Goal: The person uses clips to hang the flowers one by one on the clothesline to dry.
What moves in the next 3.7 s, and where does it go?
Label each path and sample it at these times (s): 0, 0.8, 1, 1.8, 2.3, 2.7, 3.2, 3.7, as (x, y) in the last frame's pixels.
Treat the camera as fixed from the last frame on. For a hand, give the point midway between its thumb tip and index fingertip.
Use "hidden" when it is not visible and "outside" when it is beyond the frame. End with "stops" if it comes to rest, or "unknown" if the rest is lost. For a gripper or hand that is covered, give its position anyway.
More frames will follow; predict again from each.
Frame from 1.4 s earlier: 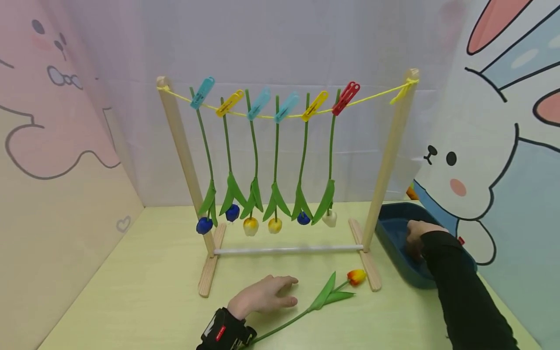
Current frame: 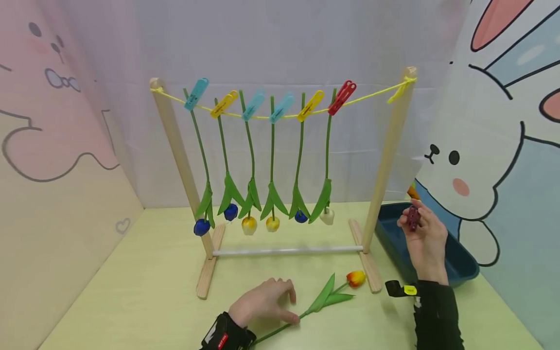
orange-red artificial tulip: (309, 311) (308, 309) (307, 308) (303, 294) (300, 282) (299, 275) (301, 261) (304, 259)
left hand: (296, 314) (289, 323) (288, 322) (281, 304) (279, 286) (280, 277) (280, 266) (278, 257)

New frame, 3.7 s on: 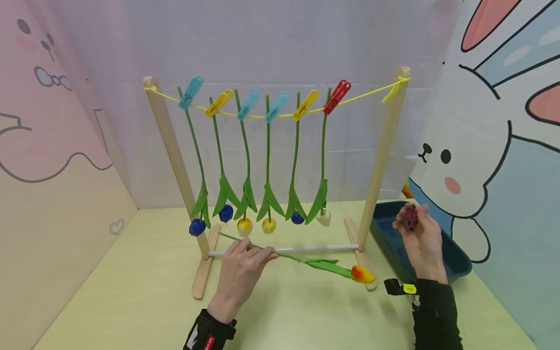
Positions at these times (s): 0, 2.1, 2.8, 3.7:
orange-red artificial tulip: (300, 259) (344, 202) (355, 176) hidden
purple clothes clip: (409, 217) (416, 147) (390, 86) hidden
left hand: (275, 257) (339, 188) (357, 157) unknown
right hand: (414, 205) (424, 137) (404, 65) unknown

